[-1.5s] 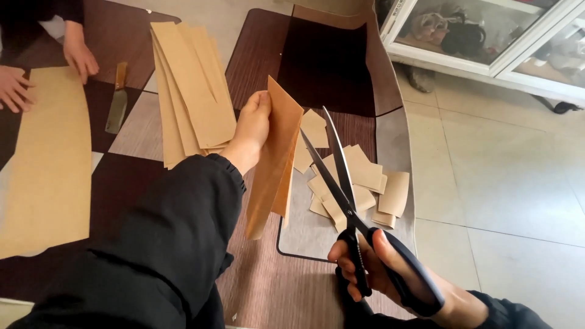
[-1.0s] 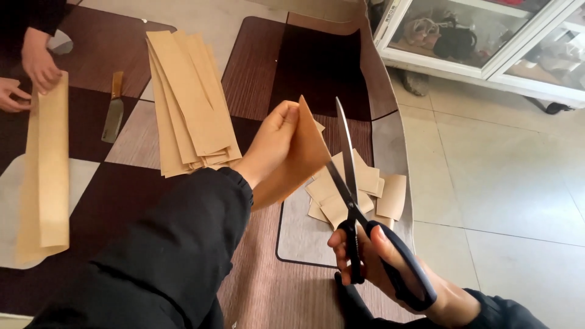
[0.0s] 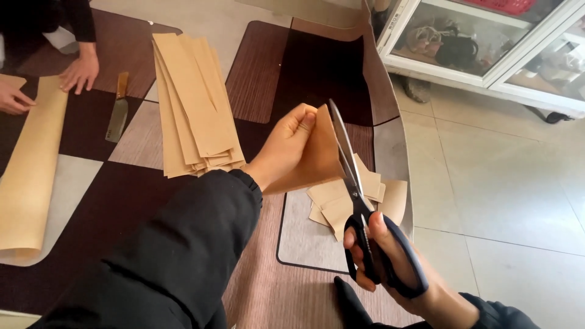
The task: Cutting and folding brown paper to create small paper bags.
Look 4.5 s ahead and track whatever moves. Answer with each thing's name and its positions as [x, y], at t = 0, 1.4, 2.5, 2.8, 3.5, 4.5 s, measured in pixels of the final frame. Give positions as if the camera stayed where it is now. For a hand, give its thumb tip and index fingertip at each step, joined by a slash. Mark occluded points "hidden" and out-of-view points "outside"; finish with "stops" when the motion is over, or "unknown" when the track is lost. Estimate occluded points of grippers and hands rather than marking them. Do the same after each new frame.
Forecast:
black-handled scissors: [360, 203] [426, 174] [411, 179] [415, 175] [396, 176] [405, 181]
folded brown paper piece: [315, 155] [322, 138] [351, 158] [355, 146] [325, 147] [327, 168]
left hand: [313, 115]/[323, 125] [307, 101]/[301, 105] [337, 176]/[329, 187] [336, 156]/[325, 171] [320, 145]/[309, 152] [318, 151]/[314, 157]
right hand: [377, 211]/[347, 246] [378, 184]/[394, 186] [374, 179]/[383, 189] [371, 177]/[382, 185] [348, 195]/[369, 187] [355, 206]/[379, 197]

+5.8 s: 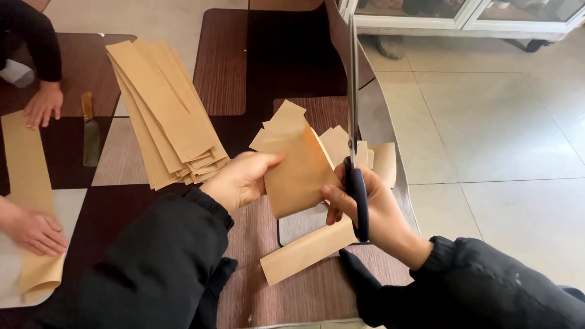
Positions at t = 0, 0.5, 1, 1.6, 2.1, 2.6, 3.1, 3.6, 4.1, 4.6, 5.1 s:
black-handled scissors: [353, 160] [370, 149] [354, 150] [408, 121] [411, 117] [394, 125] [396, 126] [403, 125] [425, 112] [421, 119] [409, 119]
folded brown paper piece: [298, 169] [308, 141] [303, 143] [327, 147] [332, 181] [315, 183] [319, 185] [322, 190] [336, 180] [315, 152] [308, 159]
left hand: [282, 152]/[277, 157] [300, 149]/[300, 162] [287, 146]/[287, 154] [303, 161]/[290, 172] [318, 178]/[314, 173] [307, 150]/[309, 146] [307, 149]/[313, 146] [318, 166]/[322, 162] [300, 176]/[295, 179] [253, 116]/[260, 119] [277, 116]/[262, 121]
right hand: [323, 189]/[336, 185] [335, 174]/[345, 189] [327, 175]/[340, 184] [358, 141]/[373, 148] [360, 145]/[376, 139] [353, 151]/[360, 155] [355, 152]/[363, 157] [354, 152]/[372, 146] [371, 147]/[389, 143] [370, 147]/[393, 143] [366, 150]/[384, 150]

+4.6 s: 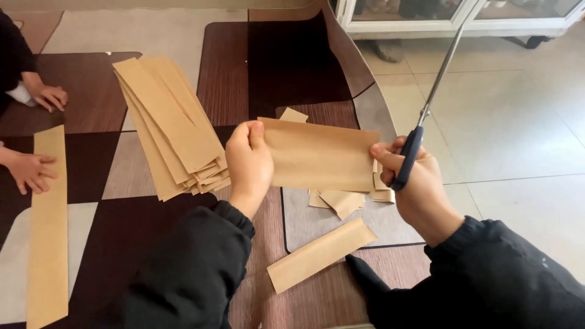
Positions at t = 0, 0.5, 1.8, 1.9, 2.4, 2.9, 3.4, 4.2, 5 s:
black-handled scissors: [422, 119] [411, 119] [422, 107] [434, 113] [355, 148] [317, 210] [317, 202] [316, 194] [325, 185]
folded brown paper piece: [320, 155] [313, 162] [345, 187] [344, 179] [262, 165] [238, 156] [259, 159] [267, 159] [273, 157]
left hand: [258, 122]/[265, 125] [281, 121]/[267, 126] [309, 150]/[301, 165] [303, 144]/[298, 151] [238, 119]/[248, 118] [209, 114]/[227, 115] [243, 119]/[256, 126] [251, 119]/[260, 121] [259, 131]/[269, 134]
right hand: [374, 148]/[396, 144] [369, 152]/[387, 151] [375, 138]/[394, 139] [382, 134]/[401, 138] [337, 164]/[334, 190] [342, 217]/[308, 254] [338, 205]/[302, 240] [334, 198]/[318, 238] [338, 192]/[325, 229]

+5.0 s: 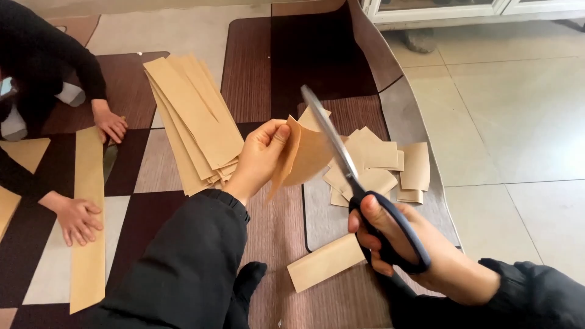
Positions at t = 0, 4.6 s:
black-handled scissors: [354, 185] [302, 229]
folded brown paper piece: [300, 155] [302, 122]
left hand: [286, 130]/[296, 132] [355, 291]/[361, 263]
right hand: [368, 193]/[354, 231] [300, 237]/[311, 232]

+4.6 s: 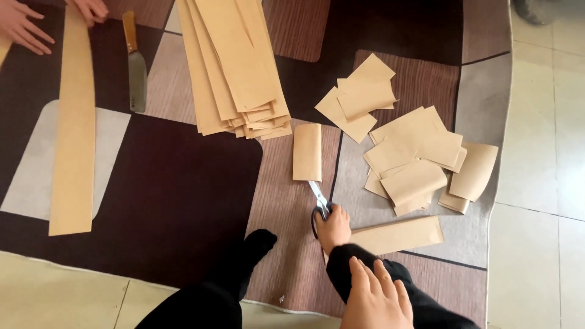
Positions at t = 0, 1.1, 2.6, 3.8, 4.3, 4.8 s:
black-handled scissors: [322, 203] [362, 231] outside outside outside outside
brown paper strip: [393, 237] [416, 241] outside outside outside outside
left hand: [388, 317]/[399, 284] [349, 287]/[352, 256] [415, 188]/[399, 165] [446, 217]/[457, 183] [480, 221]/[439, 190] [510, 230]/[475, 206]
right hand: [318, 212]/[330, 209] [376, 241]/[377, 228] [541, 290]/outside [527, 204]/[565, 209] [528, 207]/[562, 189] [575, 210]/outside

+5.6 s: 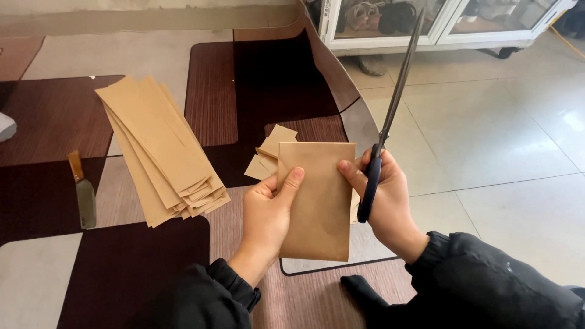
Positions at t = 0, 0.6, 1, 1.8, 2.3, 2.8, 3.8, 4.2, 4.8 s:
black-handled scissors: [380, 144] [386, 139] [357, 151] [363, 162] [380, 143] [343, 156] [322, 199] [304, 226] [305, 215]
brown paper strip: [316, 201] [315, 208] [316, 215] [282, 176] [279, 216] [312, 244] [230, 186] [221, 181] [264, 190]
left hand: [301, 171]/[305, 182] [309, 181]/[307, 199] [316, 193]/[315, 207] [227, 144]/[234, 150] [272, 169]/[266, 177] [305, 200]/[297, 205] [195, 146]/[212, 144] [185, 142]/[203, 137] [241, 148]/[257, 151]
right hand: [340, 163]/[359, 167] [345, 157]/[363, 156] [330, 174]/[346, 169] [331, 180]/[351, 179] [342, 166]/[352, 169] [320, 185]/[337, 179] [328, 213]/[317, 239] [328, 234]/[304, 265] [333, 227]/[302, 257]

